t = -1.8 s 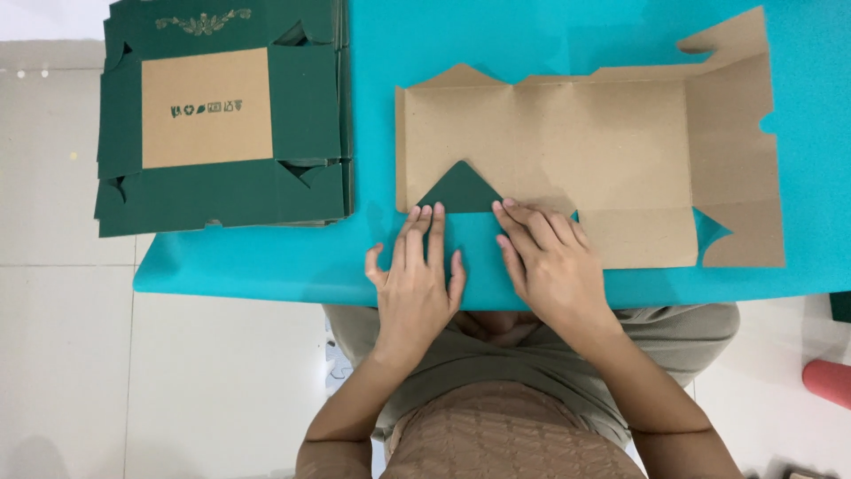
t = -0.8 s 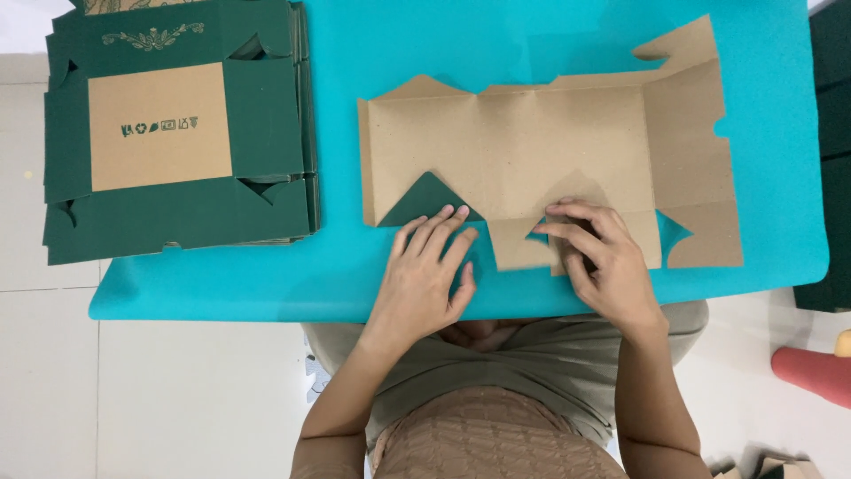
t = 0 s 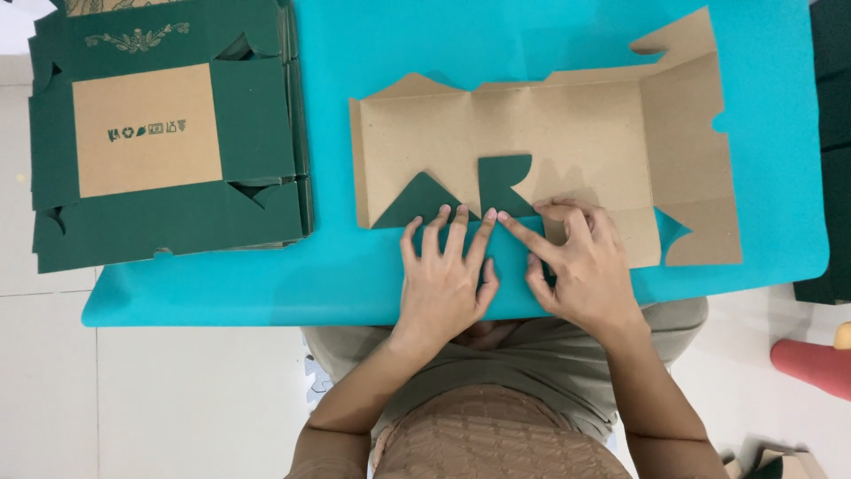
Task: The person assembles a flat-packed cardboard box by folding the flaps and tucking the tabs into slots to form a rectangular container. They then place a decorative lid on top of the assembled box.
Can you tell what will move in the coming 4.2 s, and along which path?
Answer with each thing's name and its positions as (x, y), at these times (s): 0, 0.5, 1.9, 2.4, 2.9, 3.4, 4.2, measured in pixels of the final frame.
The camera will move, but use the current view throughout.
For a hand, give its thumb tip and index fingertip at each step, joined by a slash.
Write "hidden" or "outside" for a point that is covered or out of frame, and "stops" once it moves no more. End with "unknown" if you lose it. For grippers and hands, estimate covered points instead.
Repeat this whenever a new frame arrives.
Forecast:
green and kraft cardboard box with leaf-patterned hinged lid: (548, 157) (548, 157) (539, 152) (537, 150) (536, 150) (532, 148) (489, 149)
left hand: (485, 264)/(493, 217) (497, 263)/(495, 216) (525, 261)/(553, 209) (529, 264)/(547, 209) (528, 264)/(544, 210) (552, 265)/(554, 216) (591, 264)/(592, 204)
right hand: (532, 251)/(503, 224) (545, 248)/(531, 226) (626, 232)/(667, 187) (562, 249)/(552, 218) (583, 240)/(576, 211) (635, 223)/(625, 202) (599, 270)/(643, 208)

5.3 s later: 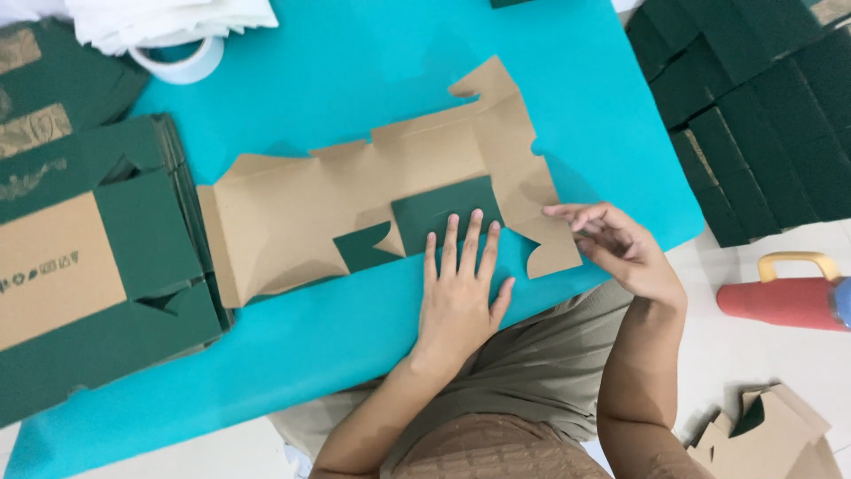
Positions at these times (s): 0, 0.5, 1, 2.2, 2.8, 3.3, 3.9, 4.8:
left hand: (511, 280)/(497, 226) (512, 279)/(498, 224) (513, 279)/(499, 225) (474, 293)/(481, 238) (416, 236)/(426, 213) (428, 240)/(442, 236) (425, 243)/(431, 254) (425, 241)/(428, 258)
right hand: (584, 248)/(573, 232) (546, 190)/(557, 191) (524, 234)/(516, 215) (554, 195)/(581, 166) (543, 205)/(547, 203) (508, 204)/(516, 206) (503, 206)/(507, 206) (498, 208)/(504, 212)

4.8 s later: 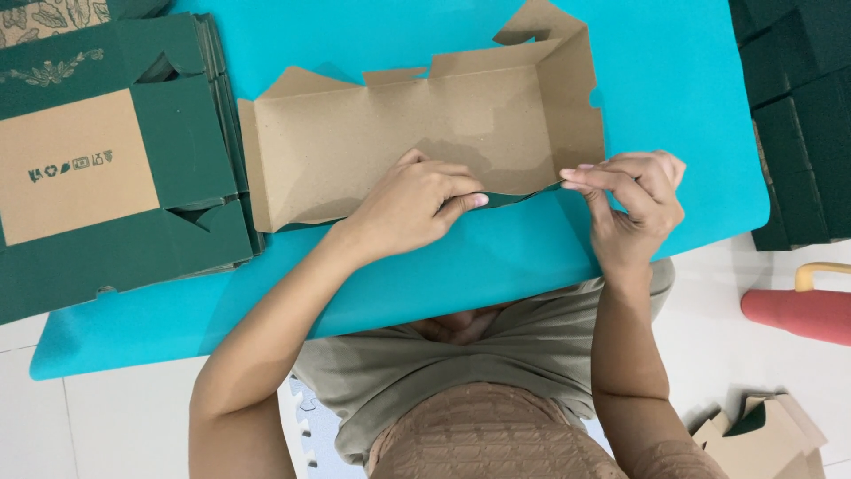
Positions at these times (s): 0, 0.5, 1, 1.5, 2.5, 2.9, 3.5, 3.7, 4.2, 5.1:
green and kraft cardboard box with leaf-patterned hinged lid: (439, 130) (435, 130) (443, 136) (442, 143) (403, 149) (402, 145) (432, 145) (435, 146) (438, 137) (481, 129)
left hand: (479, 197)/(476, 216) (481, 195)/(479, 211) (419, 170)/(422, 135) (411, 228)/(413, 216) (418, 225)/(425, 220) (424, 221)/(442, 217) (437, 220)/(458, 214) (427, 230)/(454, 216) (479, 319)/(442, 249) (387, 89)/(396, 59)
right hand: (565, 171)/(570, 176) (542, 177)/(546, 186) (541, 185)/(543, 179) (550, 190)/(555, 192) (487, 208)/(495, 214) (480, 213)/(485, 215) (473, 219)/(481, 219) (479, 221)/(487, 212) (547, 68)/(511, 55) (431, 286)/(431, 241)

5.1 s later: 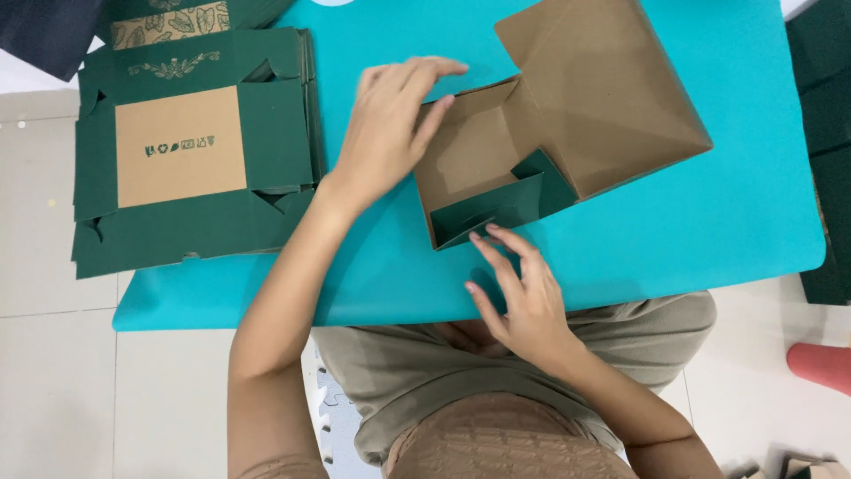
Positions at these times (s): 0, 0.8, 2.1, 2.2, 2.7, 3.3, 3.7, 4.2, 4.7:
green and kraft cardboard box with leaf-patterned hinged lid: (532, 140) (529, 137) (529, 142) (528, 142) (527, 141) (508, 145) (511, 143) (513, 146) (506, 147)
left hand: (451, 98)/(462, 73) (454, 223)/(443, 218) (454, 225)/(447, 217) (456, 230)/(451, 219) (463, 227)/(469, 225) (465, 231)/(475, 216) (474, 240)/(469, 228) (456, 229)/(448, 230) (448, 230)/(439, 233)
right hand: (469, 282)/(474, 239) (548, 195)/(567, 161) (578, 221)/(583, 220) (558, 219)/(566, 219) (544, 209)/(547, 207) (517, 216)/(496, 212) (513, 214)/(506, 210) (510, 224)/(516, 221) (516, 225)/(519, 221)

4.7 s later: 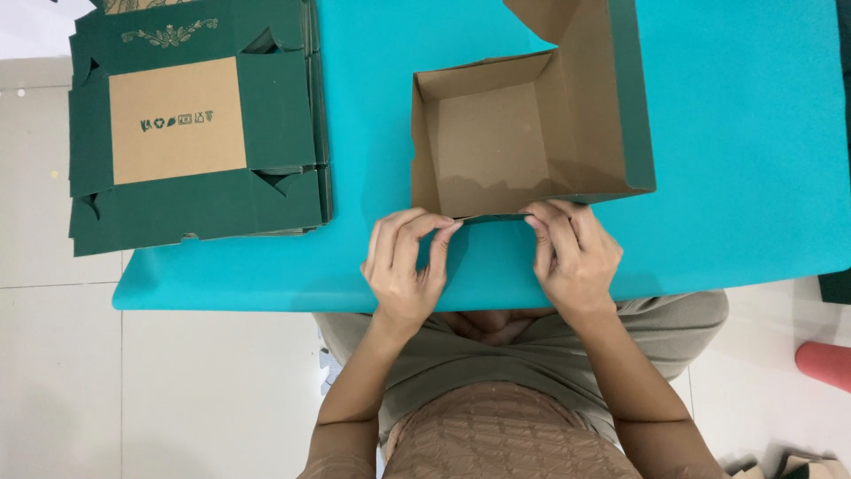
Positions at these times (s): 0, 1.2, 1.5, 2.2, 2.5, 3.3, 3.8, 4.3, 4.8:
green and kraft cardboard box with leaf-patterned hinged lid: (521, 130) (525, 131) (527, 131) (517, 126) (509, 135) (508, 149) (513, 161) stops
left hand: (455, 217)/(445, 221) (484, 216)/(489, 224) (482, 216)/(493, 224) (432, 224)/(395, 164) (450, 258)/(426, 201) (399, 118)/(403, 80) (413, 201)/(426, 155) (420, 212)/(423, 155) (422, 213)/(425, 160)
right hand: (526, 214)/(530, 210) (522, 224)/(517, 214) (524, 224)/(516, 213) (578, 181)/(554, 170) (579, 206)/(590, 147) (651, 97)/(651, 34) (610, 168)/(587, 160) (606, 191)/(596, 165) (599, 191)/(588, 174)

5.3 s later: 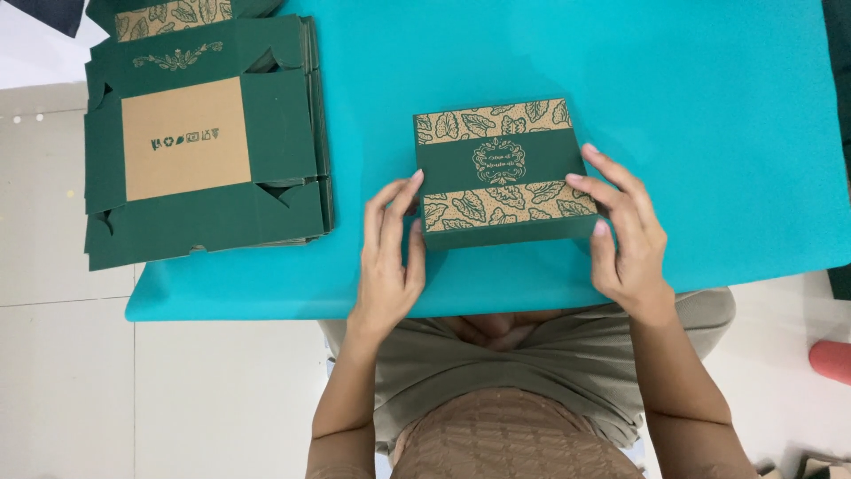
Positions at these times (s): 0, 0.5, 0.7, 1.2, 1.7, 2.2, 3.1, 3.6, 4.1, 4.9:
green and kraft cardboard box with leaf-patterned hinged lid: (501, 170) (500, 169) (499, 169) (499, 168) (498, 170) (496, 169) (491, 170) (492, 177) (515, 150) outside
left hand: (418, 223)/(422, 175) (445, 240)/(443, 195) (442, 240)/(444, 197) (447, 241)/(444, 196) (434, 245)/(445, 214) (431, 252)/(454, 221) (472, 198)/(470, 135) (417, 261)/(400, 200) (469, 250)/(440, 185) outside
right hand: (605, 221)/(570, 182) (576, 225)/(554, 198) (576, 225)/(551, 201) (576, 224)/(551, 200) (582, 227)/(548, 202) (553, 230)/(543, 204) (503, 204)/(506, 146) (562, 236)/(591, 162) (554, 231)/(595, 162) outside

